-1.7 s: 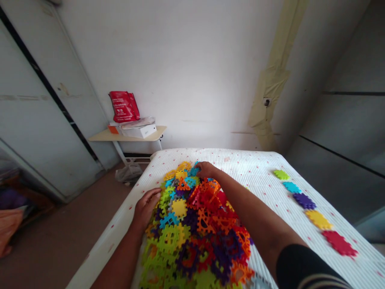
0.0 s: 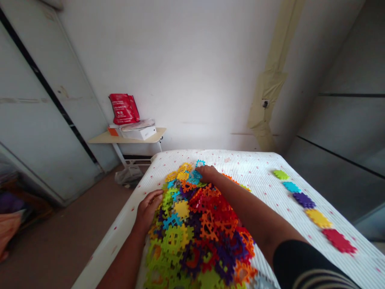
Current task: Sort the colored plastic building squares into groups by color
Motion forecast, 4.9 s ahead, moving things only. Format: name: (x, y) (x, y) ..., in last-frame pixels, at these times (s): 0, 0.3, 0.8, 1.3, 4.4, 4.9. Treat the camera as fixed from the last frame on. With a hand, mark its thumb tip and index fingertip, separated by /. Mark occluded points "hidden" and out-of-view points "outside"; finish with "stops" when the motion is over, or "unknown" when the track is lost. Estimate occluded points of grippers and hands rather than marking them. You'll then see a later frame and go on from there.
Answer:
light blue square frame piece: hidden (195, 174) (196, 174) (234, 187) (259, 215) (259, 215)
right hand: (201, 180)/(197, 172) (199, 178)/(198, 173) (200, 172)/(195, 169) (236, 184)/(234, 185) (299, 185)/(297, 179) (293, 188)/(293, 182)

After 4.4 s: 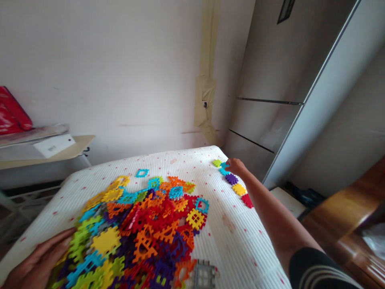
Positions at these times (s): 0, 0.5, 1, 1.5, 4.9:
right hand: (228, 169)/(227, 165) (225, 172)/(225, 168) (225, 174)/(225, 168) (197, 171)/(192, 164) (217, 178)/(216, 180)

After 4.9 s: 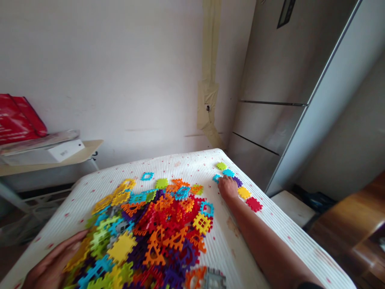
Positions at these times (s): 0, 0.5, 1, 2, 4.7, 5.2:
light blue patterned building square: (140, 197) (140, 197) (140, 197) (140, 197) (219, 175) (219, 176)
right hand: (221, 182)/(220, 183) (220, 181)/(220, 182) (212, 181)/(211, 179) (157, 191)/(149, 189) (220, 179)/(223, 179) (219, 180)/(223, 181)

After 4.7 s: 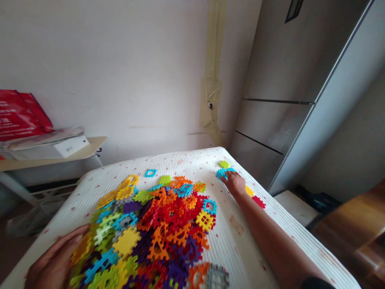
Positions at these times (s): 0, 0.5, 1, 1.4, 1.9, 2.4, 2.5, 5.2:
light blue building square: hidden hidden hidden hidden hidden (154, 181) (155, 180) (222, 174)
right hand: (223, 177)/(225, 177) (222, 178)/(225, 179) (221, 178)/(225, 177) (197, 179)/(194, 179) (154, 190)/(155, 187) (160, 177)/(160, 181) (162, 176)/(161, 179) (223, 177)/(226, 177)

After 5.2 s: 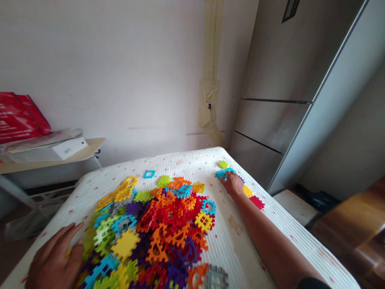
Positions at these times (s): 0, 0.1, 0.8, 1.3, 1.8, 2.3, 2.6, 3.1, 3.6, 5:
light blue cut-out building square: (183, 191) (183, 191) (183, 191) (199, 178) (207, 183) (212, 175) (221, 175) stops
light blue square frame piece: hidden hidden hidden (181, 193) (181, 193) (181, 193) (181, 193) (186, 198) (206, 185) (211, 180)
right hand: (222, 178)/(225, 177) (222, 178)/(225, 178) (192, 190)/(185, 189) (203, 179)/(200, 176) (211, 180)/(207, 178) (211, 179)/(208, 172) (201, 185)/(195, 180) (192, 201)/(183, 198) (208, 183)/(209, 178) (212, 183)/(211, 181)

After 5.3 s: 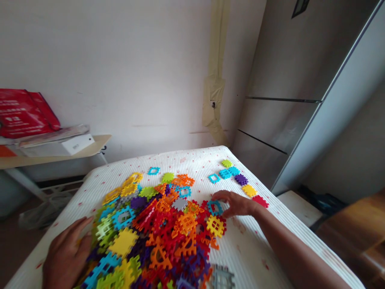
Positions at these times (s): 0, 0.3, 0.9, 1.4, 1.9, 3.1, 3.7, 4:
light blue square frame piece: (215, 208) (215, 208) (215, 178) stops
light blue open-center building square: (185, 192) (185, 192) (185, 192) (185, 192) (185, 192) (201, 191) (202, 192) (203, 186)
right hand: (223, 219)/(211, 202) (222, 219)/(212, 204) (214, 182)/(216, 178) (215, 182)/(216, 179) (214, 183)/(214, 179) (205, 186)/(207, 192) (204, 199)/(204, 191) (205, 191)/(206, 185)

